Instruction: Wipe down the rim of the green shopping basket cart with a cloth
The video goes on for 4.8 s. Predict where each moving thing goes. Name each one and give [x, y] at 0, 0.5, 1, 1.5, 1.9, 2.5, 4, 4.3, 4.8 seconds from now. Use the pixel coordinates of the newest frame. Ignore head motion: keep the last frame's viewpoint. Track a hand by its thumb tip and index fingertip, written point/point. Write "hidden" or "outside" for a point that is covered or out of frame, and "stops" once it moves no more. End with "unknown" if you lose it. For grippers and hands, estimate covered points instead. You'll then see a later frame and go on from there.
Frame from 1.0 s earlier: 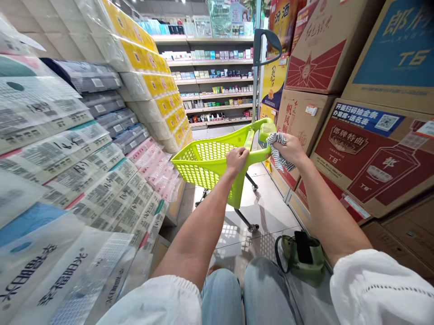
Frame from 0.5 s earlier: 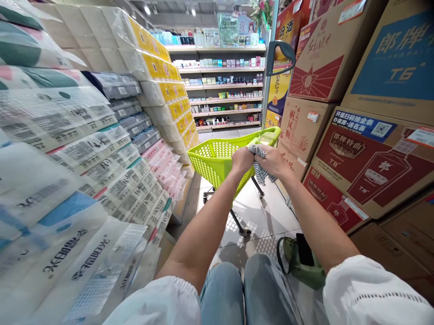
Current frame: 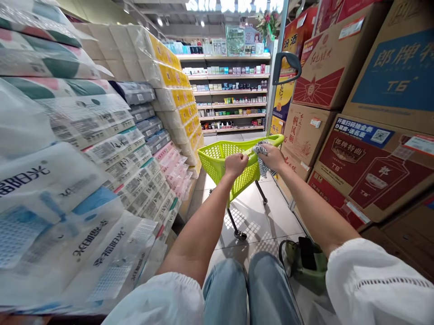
green shopping basket cart: [237, 168] [235, 171] [233, 172] [232, 173] [232, 174] [231, 176] [227, 173] stops
striped cloth: [262, 158] [259, 159] [251, 159] [245, 162] [234, 160] [232, 162] [252, 162] [260, 158] [261, 157]
left hand: [246, 155]/[244, 166] [236, 157]/[233, 167] [232, 158]/[228, 168] [219, 159]/[215, 166] [228, 155]/[227, 159] [227, 156]/[224, 161] [243, 155]/[242, 158] [245, 154]/[244, 158] [240, 155]/[239, 159]
right hand: [259, 152]/[257, 150] [254, 153]/[253, 149] [247, 153]/[248, 151] [240, 156]/[243, 155] [231, 156]/[233, 153] [227, 156]/[230, 156] [250, 157]/[252, 157] [257, 153]/[258, 155] [257, 151]/[259, 153]

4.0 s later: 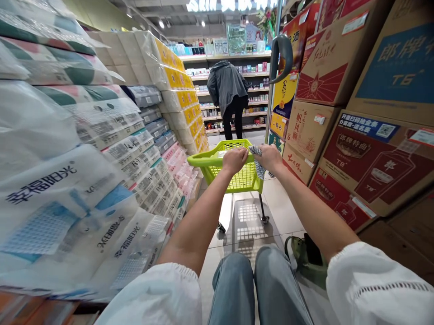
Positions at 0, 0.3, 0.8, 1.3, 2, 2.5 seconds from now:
striped cloth: [258, 159] [265, 155] [266, 154] [261, 155] [251, 165] [253, 166]
left hand: [249, 152]/[248, 155] [251, 151]/[249, 155] [246, 152]/[245, 155] [244, 153]/[244, 156] [235, 154]/[234, 159] [240, 153]/[239, 160]
right hand: [256, 153]/[258, 154] [262, 149]/[263, 152] [262, 148]/[264, 150] [257, 150]/[259, 151] [245, 160]/[243, 161] [251, 159]/[248, 157]

